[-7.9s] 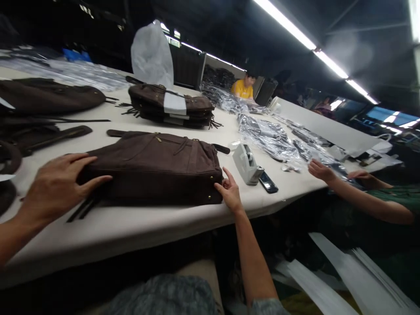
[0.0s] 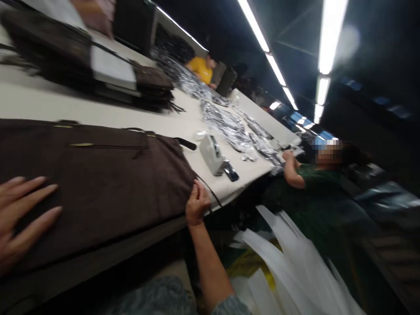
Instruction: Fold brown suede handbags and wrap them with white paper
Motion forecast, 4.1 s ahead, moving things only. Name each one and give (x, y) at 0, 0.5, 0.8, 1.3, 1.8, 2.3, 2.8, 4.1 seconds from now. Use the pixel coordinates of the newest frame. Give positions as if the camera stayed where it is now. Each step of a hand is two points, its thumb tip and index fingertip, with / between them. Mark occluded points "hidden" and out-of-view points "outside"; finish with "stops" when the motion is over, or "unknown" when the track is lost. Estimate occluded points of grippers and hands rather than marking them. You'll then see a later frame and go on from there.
brown suede handbag: (98, 188) (92, 186) (88, 185) (114, 177) (109, 184) (105, 186) (85, 187) (19, 197)

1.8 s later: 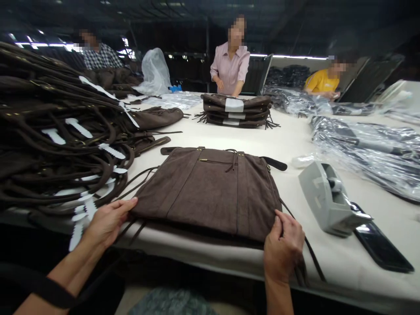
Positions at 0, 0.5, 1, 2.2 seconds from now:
brown suede handbag: (207, 194) (205, 195) (197, 192) (173, 190)
left hand: (134, 199)/(136, 208) (140, 199)/(139, 190) (137, 205)/(139, 189) (131, 198)/(130, 194)
right hand: (278, 218)/(276, 211) (274, 232)/(261, 218) (254, 199)/(248, 207) (162, 165)/(162, 173)

